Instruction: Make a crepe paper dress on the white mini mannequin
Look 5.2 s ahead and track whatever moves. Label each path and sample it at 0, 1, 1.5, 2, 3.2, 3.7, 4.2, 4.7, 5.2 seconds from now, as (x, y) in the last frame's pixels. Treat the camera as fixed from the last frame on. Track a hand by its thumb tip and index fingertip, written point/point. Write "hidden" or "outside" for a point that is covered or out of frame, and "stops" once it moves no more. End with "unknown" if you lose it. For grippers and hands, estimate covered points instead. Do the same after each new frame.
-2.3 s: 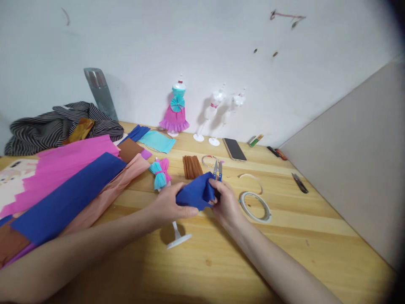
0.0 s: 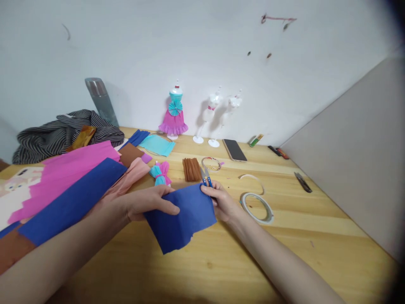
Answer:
small dark blue crepe paper sheet: (181, 216) (168, 220) (162, 221) (150, 230) (158, 251) (151, 245) (162, 225) (167, 239) (172, 231)
blue thread snips: (207, 178) (199, 183) (196, 185) (189, 187) (188, 198) (189, 204) (199, 216) (203, 223) (204, 209)
white mini mannequin with teal and pink bodice: (163, 179) (163, 179) (163, 179) (163, 179) (191, 170) stops

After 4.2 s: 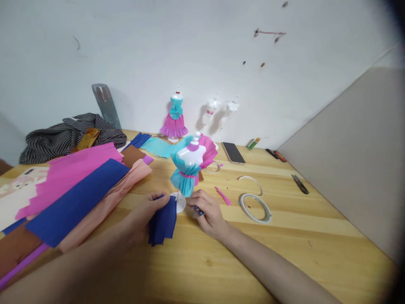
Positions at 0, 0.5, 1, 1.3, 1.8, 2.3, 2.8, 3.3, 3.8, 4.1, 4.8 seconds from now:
small dark blue crepe paper sheet: (163, 221) (168, 234) (173, 227) (176, 222) (180, 220) (181, 218) (169, 228) (169, 230) (147, 225) stops
blue thread snips: (198, 210) (203, 217) (203, 204) (204, 198) (210, 193) (210, 192) (204, 197) (200, 203) (200, 195) (201, 197) (205, 197)
left hand: (174, 196)/(172, 202) (184, 221)/(177, 222) (172, 206)/(171, 208) (172, 206)/(165, 207) (174, 210)/(176, 196) (171, 206)/(172, 204) (174, 211)/(170, 210) (172, 209)/(175, 206) (163, 192)/(160, 214) (164, 201)/(154, 206) (185, 197)/(176, 205)
right hand: (194, 209)/(185, 208) (184, 216)/(185, 225) (189, 208)/(191, 208) (192, 207)/(192, 211) (197, 195)/(198, 196) (199, 195)/(201, 201) (189, 201)/(188, 201) (184, 207)/(184, 211) (195, 197)/(194, 190) (198, 199)/(204, 195) (193, 174)/(196, 175)

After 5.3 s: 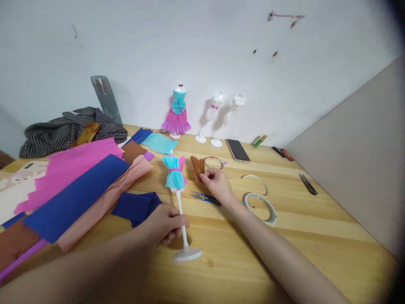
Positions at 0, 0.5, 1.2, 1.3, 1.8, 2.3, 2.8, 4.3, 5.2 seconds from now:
white mini mannequin with teal and pink bodice: (176, 178) (176, 187) (175, 172) stops
pleated brown crepe paper piece: (198, 168) (190, 182) (171, 185) (171, 184) (173, 180) stops
left hand: (195, 217)/(186, 228) (193, 232)/(182, 245) (176, 186)/(166, 204) (176, 185)/(165, 202) (176, 180)/(167, 193) (176, 181)/(167, 194) (176, 181)/(167, 192) (177, 180)/(169, 184) (177, 183)/(172, 184)
right hand: (200, 174)/(205, 181) (196, 192)/(204, 202) (182, 202)/(189, 213) (183, 198)/(189, 208) (185, 193)/(189, 202) (184, 187)/(190, 192) (180, 183)/(185, 186) (182, 182)/(180, 185) (182, 181)/(178, 180)

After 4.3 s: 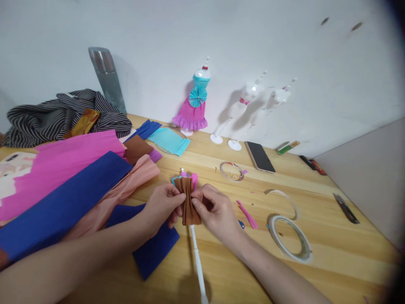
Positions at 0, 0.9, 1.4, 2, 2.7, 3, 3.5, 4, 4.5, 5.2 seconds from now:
right hand: (196, 198)/(193, 202) (196, 198)/(190, 195) (197, 197)/(192, 194) (196, 201)/(185, 196) (196, 205)/(185, 198) (197, 203)/(186, 198) (203, 201)/(191, 197) (203, 205)/(192, 194) (202, 203)/(198, 202) (198, 197)/(198, 201)

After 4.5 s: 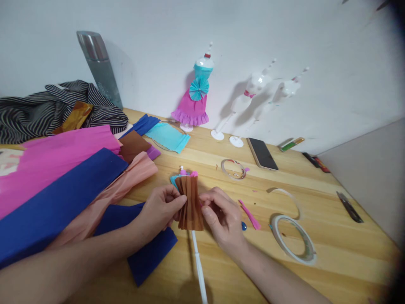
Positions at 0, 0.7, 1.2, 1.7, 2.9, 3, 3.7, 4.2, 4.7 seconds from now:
white mini mannequin with teal and pink bodice: (184, 175) (184, 175) (184, 175) (184, 175) (186, 183) (186, 183) (218, 179) (249, 179) (201, 174)
pleated brown crepe paper piece: (190, 202) (190, 202) (190, 203) (189, 203) (188, 203) (188, 202) (229, 236) (243, 247) (204, 203)
left hand: (194, 195)/(179, 204) (193, 197)/(182, 203) (193, 198)/(182, 203) (193, 199)/(184, 204) (191, 195)/(180, 201) (191, 196)/(181, 202) (231, 225)/(216, 199) (248, 225)/(237, 199) (206, 194)/(206, 190)
right hand: (202, 205)/(198, 203) (198, 198)/(198, 202) (198, 203)/(192, 200) (198, 201)/(190, 204) (191, 195)/(198, 203) (190, 195)/(198, 205) (234, 224)/(229, 211) (263, 236)/(239, 206) (205, 193)/(206, 196)

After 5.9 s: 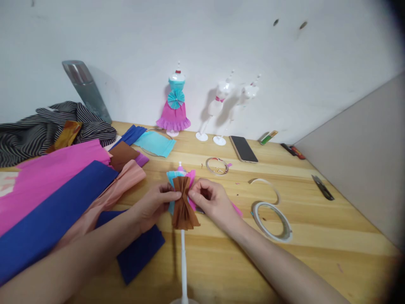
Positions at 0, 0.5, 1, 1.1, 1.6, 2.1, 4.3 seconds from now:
white mini mannequin with teal and pink bodice: (181, 178) (183, 178) (182, 174) (182, 174) (184, 175) (184, 175) (208, 191)
pleated brown crepe paper piece: (184, 203) (187, 204) (187, 200) (188, 200) (187, 201) (187, 202) (195, 234)
left hand: (186, 194)/(188, 190) (188, 197)/(186, 195) (185, 192)/(186, 195) (186, 194)/(186, 195) (187, 197)/(186, 193) (186, 197)/(184, 195) (196, 222)/(196, 196)
right hand: (188, 192)/(198, 200) (193, 201)/(201, 210) (194, 197)/(201, 207) (193, 197)/(200, 207) (191, 193)/(203, 207) (188, 195)/(202, 208) (204, 222)/(197, 205)

